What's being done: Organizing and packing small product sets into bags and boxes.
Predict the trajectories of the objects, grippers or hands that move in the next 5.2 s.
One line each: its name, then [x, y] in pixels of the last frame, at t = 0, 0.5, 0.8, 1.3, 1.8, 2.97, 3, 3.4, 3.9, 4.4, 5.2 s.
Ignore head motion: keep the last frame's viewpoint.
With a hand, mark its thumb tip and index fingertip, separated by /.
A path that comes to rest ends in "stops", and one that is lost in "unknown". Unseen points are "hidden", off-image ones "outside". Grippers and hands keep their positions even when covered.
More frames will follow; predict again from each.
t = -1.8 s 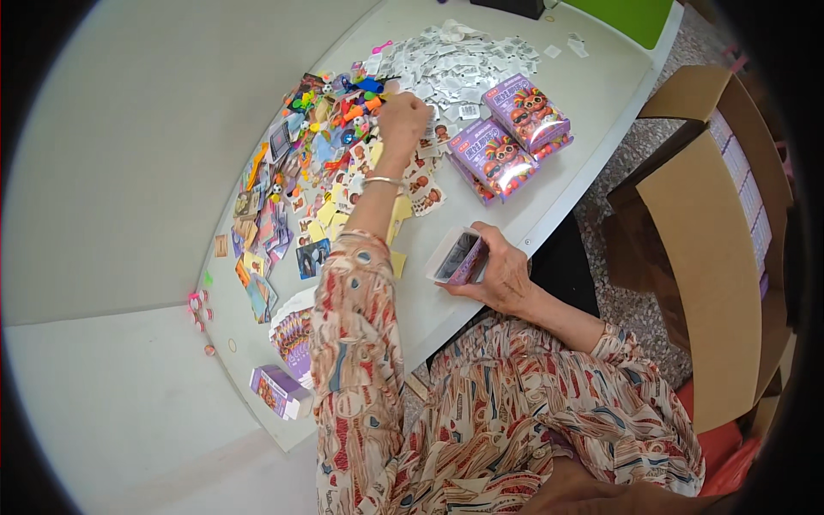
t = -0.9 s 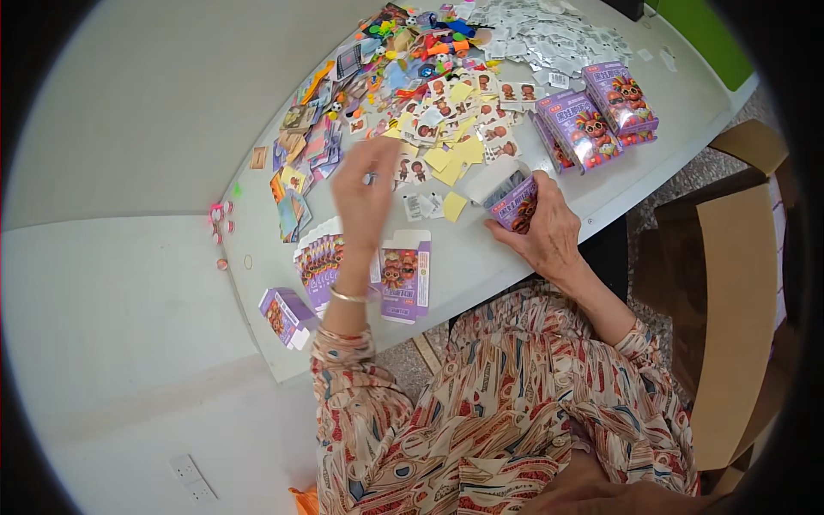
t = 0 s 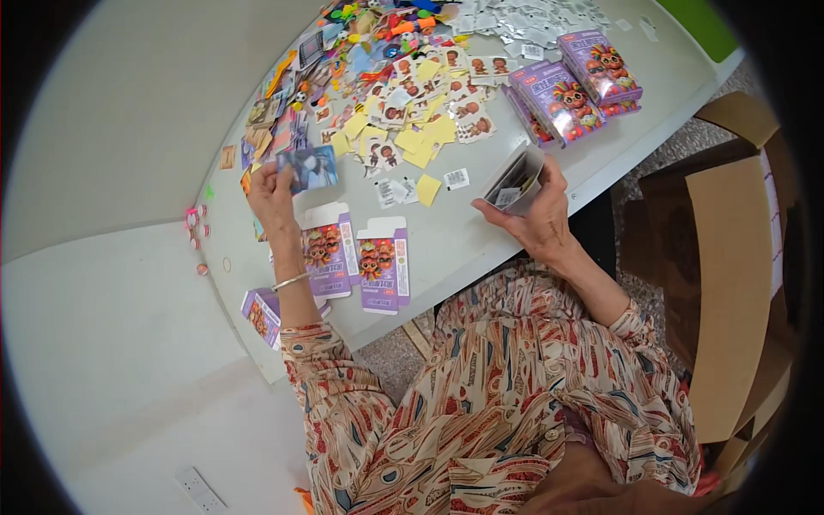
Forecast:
purple toy box: [515, 182] [486, 179] [489, 176] [500, 193] [521, 214] [508, 198] [510, 195] [522, 187] [514, 189] stops
blue picture card: [308, 169] [333, 184] stops
beige looped cord: hidden hidden hidden [326, 83] [505, 207] [488, 194] [483, 196] [517, 186] [512, 186] hidden hidden
small white barcode sachet: [456, 179] [456, 179] [456, 179] [456, 179] [456, 179] [456, 179] [456, 179] [451, 178] [444, 177] [509, 180] hidden
left hand: [294, 165]/[286, 165] [420, 183]/[414, 170] [340, 74]/[335, 75] [335, 76]/[326, 73] [481, 218]/[490, 195] [459, 191]/[455, 171] [453, 190]/[451, 172] [460, 188]/[451, 176] [445, 181]/[442, 173] [498, 192]/[500, 170] [399, 46]/[388, 47]
right hand: [480, 208]/[520, 154] [467, 206]/[505, 144] [465, 206]/[507, 141] [485, 219]/[521, 158] [491, 239]/[530, 177] [481, 226]/[532, 166] [483, 225]/[535, 164] [491, 213]/[547, 156] [490, 213]/[542, 158] stops

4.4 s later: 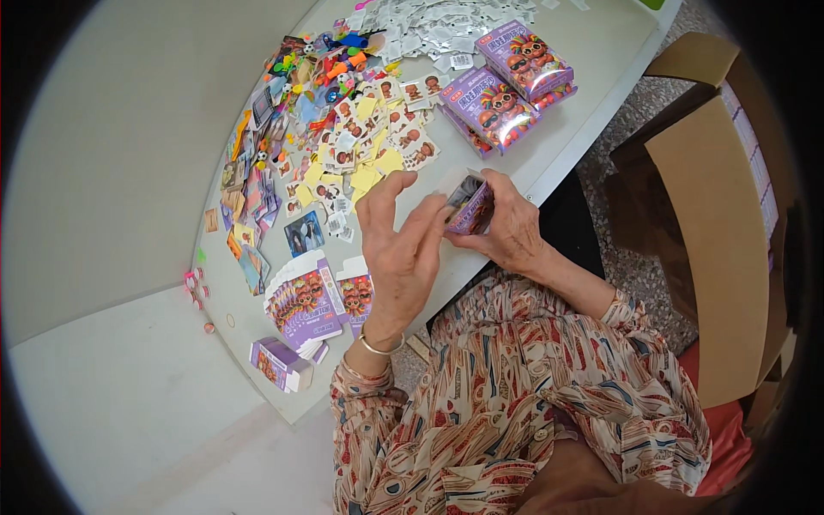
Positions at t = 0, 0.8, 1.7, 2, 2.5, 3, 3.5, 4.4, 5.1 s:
purple toy box: [469, 205] [464, 203] [472, 211] [468, 208] [467, 212] [463, 212] [467, 212] [474, 211] [483, 162]
small pink trinket: hidden [329, 89] [466, 195] hidden hidden hidden hidden hidden hidden
left hand: [444, 217]/[439, 197] [334, 89]/[325, 91] [457, 205]/[454, 190] [419, 220]/[415, 205] [437, 248]/[443, 229] [422, 259]/[421, 245] [454, 223]/[455, 198] [453, 226]/[450, 194] [446, 153]/[440, 128]
right hand: [452, 233]/[483, 173] [448, 232]/[480, 167] [448, 238]/[483, 175] [451, 240]/[487, 175] [451, 239]/[490, 178] [448, 240]/[481, 173] [464, 241]/[475, 179] [458, 240]/[478, 171] [500, 206]/[546, 142]

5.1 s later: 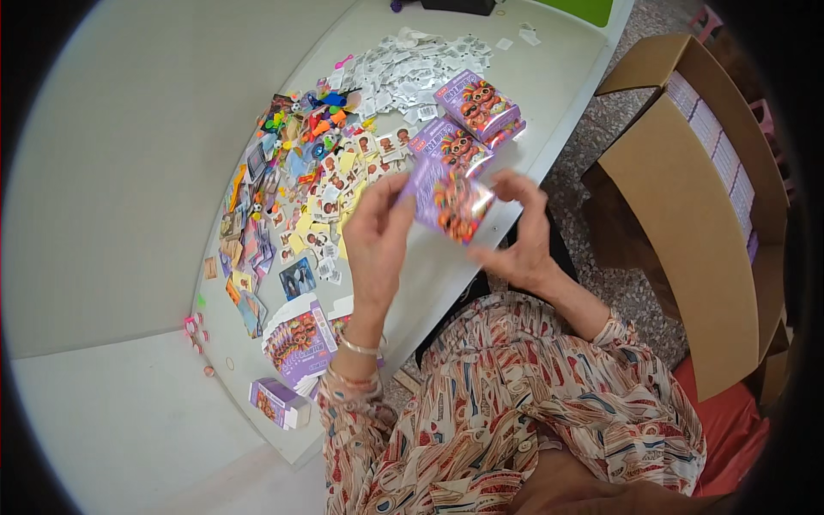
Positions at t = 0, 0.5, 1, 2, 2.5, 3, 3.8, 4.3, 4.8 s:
purple toy box: [447, 201] [448, 153] [430, 224] [417, 233] [427, 239] [457, 216] [516, 234] [437, 193] [396, 233]
purple toy box: hidden hidden [428, 159] [428, 169] [421, 165] [412, 175] [447, 217] [309, 220] [370, 221]
pair of purple toy boxes: [451, 147] [440, 171] [429, 194] [409, 198] [427, 201] [437, 187] [492, 224] [414, 178] [410, 180]
left hand: [413, 196]/[408, 175] [444, 146]/[408, 142] [402, 216]/[385, 189] [363, 176]/[376, 164] [390, 205]/[400, 176] [350, 181]/[368, 169] [425, 253]/[409, 215] [267, 256]/[274, 235] [321, 229]/[328, 208]
right hand: [466, 239]/[501, 175] [476, 157]/[482, 154] [439, 240]/[455, 188] [421, 248]/[437, 165] [434, 253]/[435, 166] [469, 204]/[457, 156] [530, 193]/[478, 188] [458, 175]/[452, 156] [418, 254]/[428, 183]

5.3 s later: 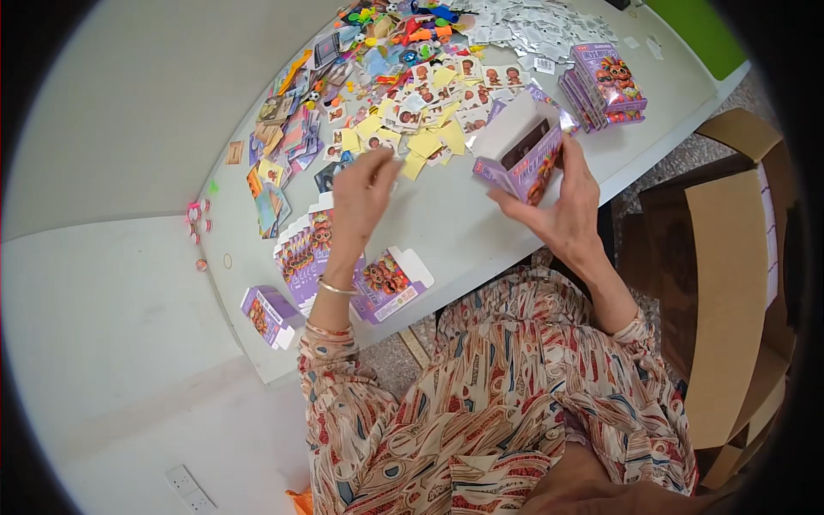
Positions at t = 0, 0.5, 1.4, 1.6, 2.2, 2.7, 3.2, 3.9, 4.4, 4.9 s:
purple toy box: [521, 157] [519, 236] [491, 226] [490, 222] [474, 218] [468, 222] [471, 223] [464, 223] stops
small white barcode sachet: hidden hidden [387, 183] [383, 176] [404, 189] [432, 208] [460, 220] hidden hidden hidden
left hand: [402, 168]/[392, 151] [398, 171]/[397, 159] [396, 201]/[383, 188] [390, 186]/[374, 173] [401, 188]/[395, 183] [432, 216]/[423, 206] [388, 207]/[393, 199] [384, 70]/[359, 71] [389, 74]/[379, 72] [392, 75]/[389, 65]
right hand: [495, 198]/[547, 130] [491, 252]/[527, 189] [483, 254]/[512, 193] [478, 253]/[510, 190] [469, 251]/[498, 188] [465, 254]/[490, 192] [464, 252]/[488, 190] [466, 252]/[478, 191] stops

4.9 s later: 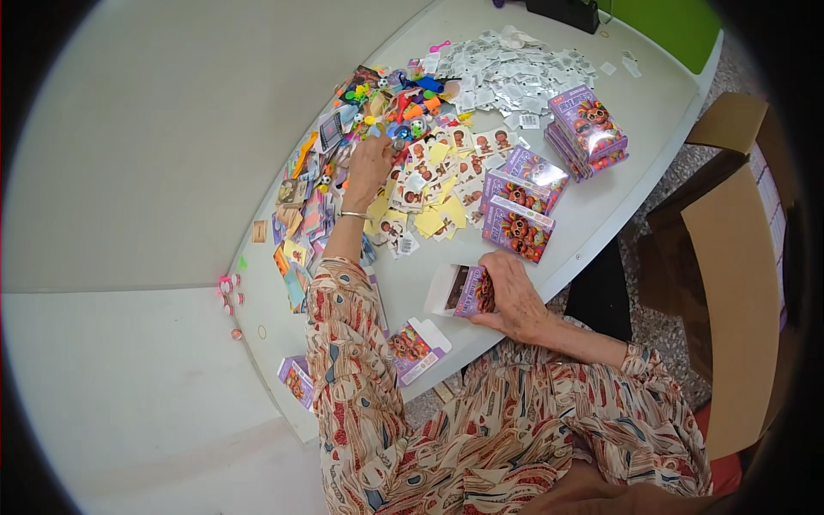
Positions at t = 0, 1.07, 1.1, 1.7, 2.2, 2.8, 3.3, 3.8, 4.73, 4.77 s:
purple toy box: [469, 291] [468, 281] [468, 282] [478, 287] [486, 289] [493, 290] [494, 295] [510, 270] [502, 257] [503, 258]
pair of purple toy boxes: [525, 184] [525, 184] [525, 184] [525, 184] [525, 184] [525, 184] [525, 184] [524, 181] [509, 201] [509, 203]
left hand: [394, 150]/[390, 139] [451, 285]/[449, 265] [450, 285]/[448, 264] [452, 296]/[453, 280] [472, 310]/[466, 281] [477, 302]/[473, 281] [483, 317]/[490, 293] [475, 271]/[473, 248] [524, 278]/[469, 235] [525, 282]/[471, 237]
right hand: [476, 315]/[482, 262] [468, 308]/[482, 253] [468, 308]/[482, 254] [469, 313]/[490, 253] [484, 315]/[491, 260] [483, 317]/[501, 262] [486, 320]/[493, 266] [524, 224]/[550, 170] [499, 209]/[523, 166] [499, 223]/[522, 174]

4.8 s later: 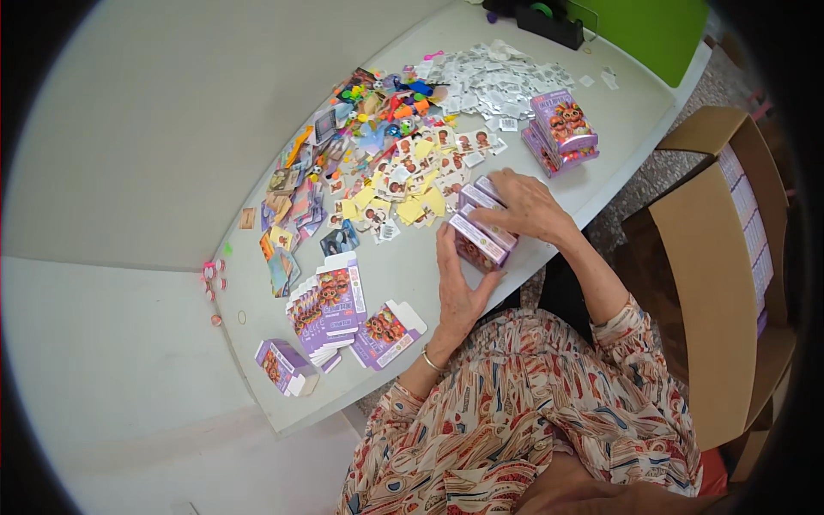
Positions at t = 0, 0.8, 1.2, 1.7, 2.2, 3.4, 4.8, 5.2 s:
purple toy box: [489, 227] [498, 237] [489, 243] [489, 246] [500, 243] [522, 238] stops
purple toy box: [476, 245] [502, 256] [491, 262] [489, 259] [501, 258] [519, 254] [520, 262] [520, 262]
pair of purple toy boxes: [484, 197] [498, 206] [485, 217] [491, 229] [505, 217] [528, 214] [520, 217] [520, 217]
stack of four purple toy boxes: [561, 131] [561, 131] [561, 131] [561, 131] [551, 132] [528, 165] stops
left hand: [498, 269]/[447, 223] [517, 265]/[455, 192] [510, 280]/[448, 204] [491, 267]/[496, 192] [488, 265]/[495, 202] [515, 267]/[511, 173] [492, 133]/[498, 126] [491, 289]/[484, 263]
right hand: [474, 211]/[497, 170] [515, 266]/[507, 182] [499, 281]/[499, 200] [510, 261]/[503, 201] [543, 114]/[570, 128] [547, 167]/[551, 140] [556, 151]/[545, 137] [552, 115]/[549, 104]

